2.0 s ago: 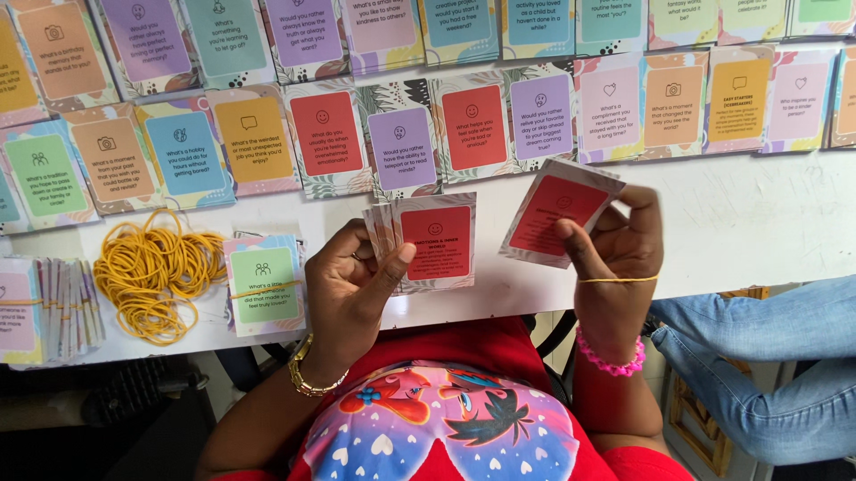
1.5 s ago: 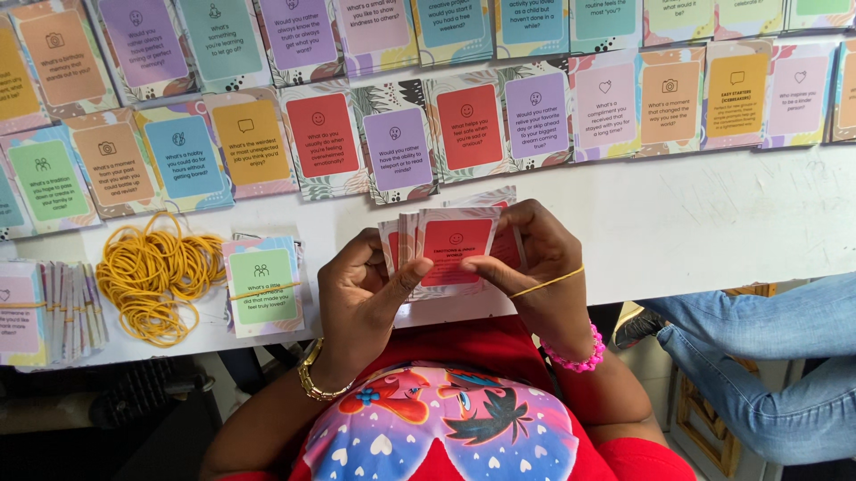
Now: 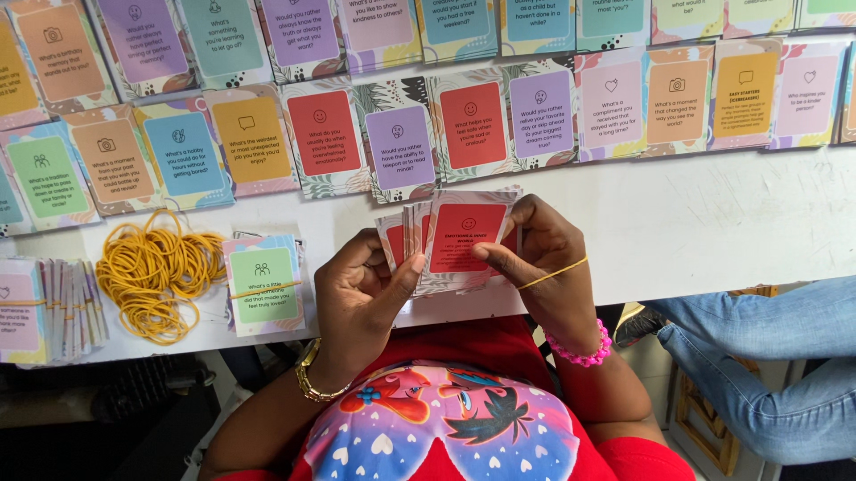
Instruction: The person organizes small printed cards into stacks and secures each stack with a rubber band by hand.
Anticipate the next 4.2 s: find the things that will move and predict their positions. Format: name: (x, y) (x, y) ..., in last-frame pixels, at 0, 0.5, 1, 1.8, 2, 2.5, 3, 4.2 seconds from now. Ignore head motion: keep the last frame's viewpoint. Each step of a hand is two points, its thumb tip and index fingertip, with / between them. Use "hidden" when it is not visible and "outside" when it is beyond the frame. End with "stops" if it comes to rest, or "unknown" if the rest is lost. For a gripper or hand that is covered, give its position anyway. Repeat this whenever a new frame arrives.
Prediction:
stack of red printed cards: (452, 239) (431, 233) (456, 247) (447, 246) (448, 241) (437, 233) (447, 240) (473, 224)
yellow rubber band: (554, 274) (600, 273) (552, 276) (548, 275) (552, 273) (582, 274) (548, 270) (601, 265)
left hand: (414, 262)/(410, 249) (390, 254)/(385, 241) (420, 259)/(417, 248) (412, 258)/(403, 243) (402, 255)/(393, 244) (401, 248)/(394, 234) (397, 253)/(390, 244) (375, 246)/(376, 233)
right hand: (468, 249)/(491, 240) (536, 223)/(598, 142) (473, 255)/(509, 232) (462, 253)/(494, 224) (473, 243)/(493, 230) (519, 220)/(519, 172) (474, 237)/(488, 229) (547, 208)/(584, 169)

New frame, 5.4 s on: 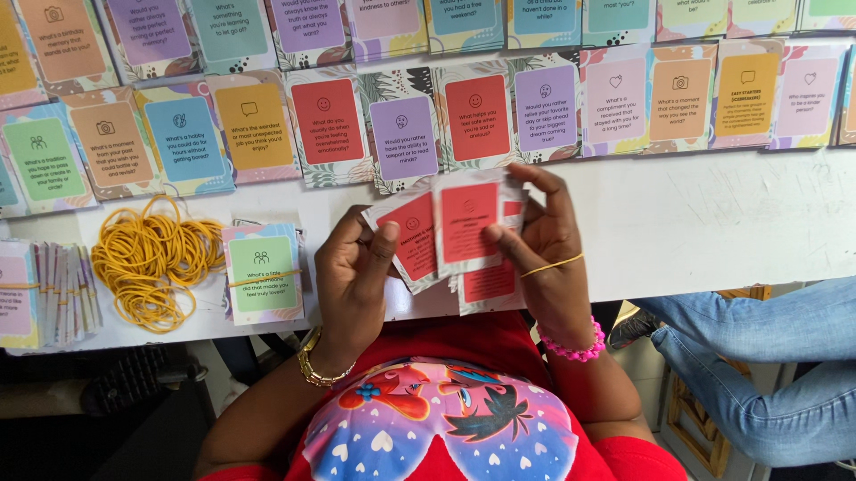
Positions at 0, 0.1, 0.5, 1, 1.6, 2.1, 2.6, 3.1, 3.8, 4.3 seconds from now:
stack of red printed cards: (457, 232) (479, 224) (487, 227) (473, 265) (464, 259) (449, 249) (451, 248) (441, 241) (444, 244) (451, 248)
yellow rubber band: (552, 265) (570, 261) (562, 297) (517, 311) (514, 309) (521, 368) (498, 339) (513, 350) (523, 331) (546, 323)
left hand: (380, 229)/(393, 225) (366, 228)/(385, 228) (408, 235)/(434, 218) (438, 257)/(466, 251) (447, 257)/(456, 223) (441, 260)/(465, 231) (466, 260)/(449, 225) (444, 254)/(454, 231) (451, 242)/(456, 236) (503, 304)/(493, 302)
right hand: (494, 225)/(523, 163) (518, 210)/(560, 147) (515, 239)/(546, 202) (456, 270)/(497, 183) (450, 276)/(480, 189) (428, 308)/(443, 255) (458, 309)/(483, 201) (442, 290)/(426, 241) (456, 245)/(448, 234) (461, 245)/(451, 243)

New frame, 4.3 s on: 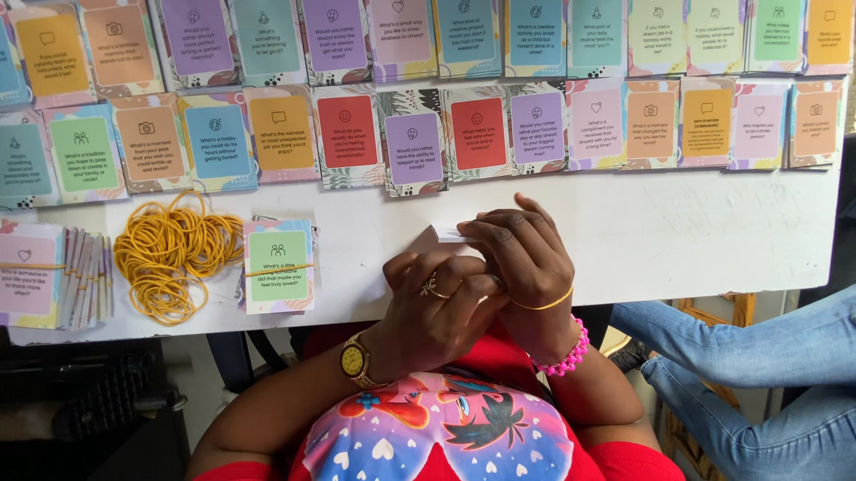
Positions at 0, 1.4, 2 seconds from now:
yellow rubber band: (540, 305) (457, 243) (460, 230)
left hand: (501, 292)/(492, 290) (440, 252)/(440, 248) (428, 235)/(433, 222)
right hand: (466, 232)/(458, 231) (488, 224)/(478, 209) (486, 231)/(485, 226)

